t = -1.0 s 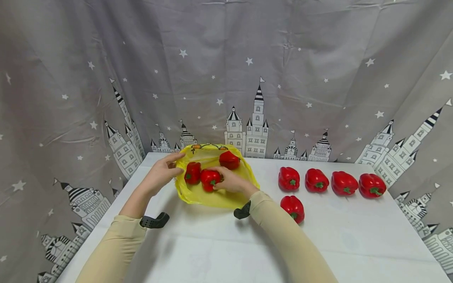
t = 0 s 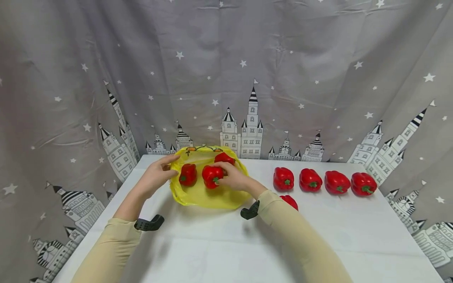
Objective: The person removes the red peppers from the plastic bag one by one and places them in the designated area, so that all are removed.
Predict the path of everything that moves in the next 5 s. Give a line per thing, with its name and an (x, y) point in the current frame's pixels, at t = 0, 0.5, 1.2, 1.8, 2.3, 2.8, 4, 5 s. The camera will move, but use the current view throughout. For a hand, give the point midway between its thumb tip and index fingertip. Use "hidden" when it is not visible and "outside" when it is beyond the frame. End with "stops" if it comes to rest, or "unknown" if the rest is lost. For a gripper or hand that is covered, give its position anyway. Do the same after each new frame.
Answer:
red bell pepper: (212, 176) (225, 174) (261, 173) (296, 182) (309, 195) (317, 206) (319, 210) (317, 209)
right hand: (205, 173) (217, 171) (255, 171) (289, 180) (303, 192) (309, 202) (311, 206) (320, 197)

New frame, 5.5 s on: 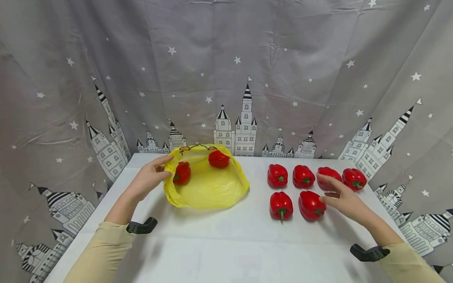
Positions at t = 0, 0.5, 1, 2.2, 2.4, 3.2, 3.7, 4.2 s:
right hand: (308, 186) (291, 179) (253, 177) (194, 173) (189, 170) (177, 168) (173, 170) (176, 172)

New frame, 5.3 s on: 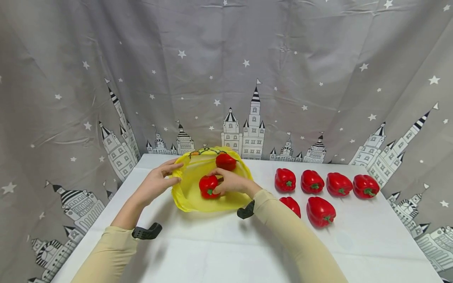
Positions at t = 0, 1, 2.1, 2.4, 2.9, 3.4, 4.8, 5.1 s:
red bell pepper: (209, 186) (209, 187) (240, 181) (261, 177) (295, 175) (330, 179) (354, 210) (353, 211)
right hand: (203, 184) (201, 185) (233, 179) (253, 176) (287, 175) (321, 178) (345, 207) (346, 207)

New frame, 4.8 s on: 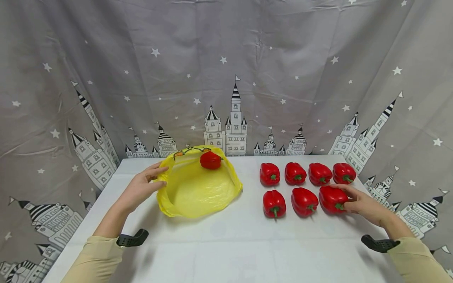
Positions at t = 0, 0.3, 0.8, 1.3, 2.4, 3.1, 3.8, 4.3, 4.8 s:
right hand: (326, 196) (327, 196) (328, 196) (336, 193) (270, 176) (227, 183) (207, 177) (203, 167) (203, 159)

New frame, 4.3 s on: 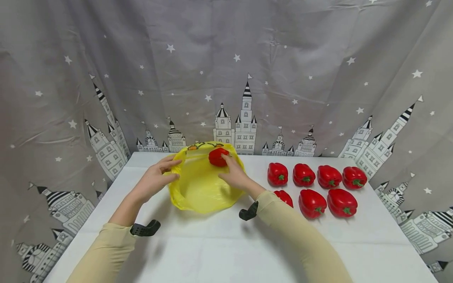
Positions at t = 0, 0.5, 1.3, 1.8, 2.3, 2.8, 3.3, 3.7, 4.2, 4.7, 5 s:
red bell pepper: (219, 157) (218, 157) (215, 157) (215, 158) (213, 168) (210, 180) stops
right hand: (212, 164) (212, 156) (211, 158) (211, 159) (209, 167) (205, 178) (205, 179) (204, 180) stops

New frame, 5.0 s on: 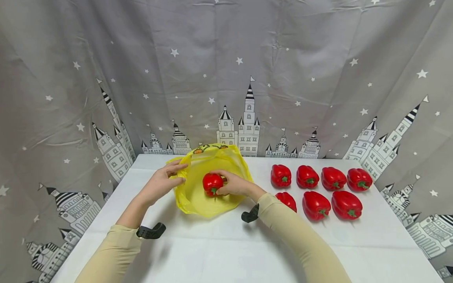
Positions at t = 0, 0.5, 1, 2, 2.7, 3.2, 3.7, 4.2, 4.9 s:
red bell pepper: (212, 183) (213, 183) (221, 178) (259, 170) (294, 176) (333, 178) (363, 185) (377, 197) (372, 203)
right hand: (205, 182) (205, 182) (213, 176) (250, 170) (287, 176) (323, 176) (355, 183) (367, 192) (366, 201)

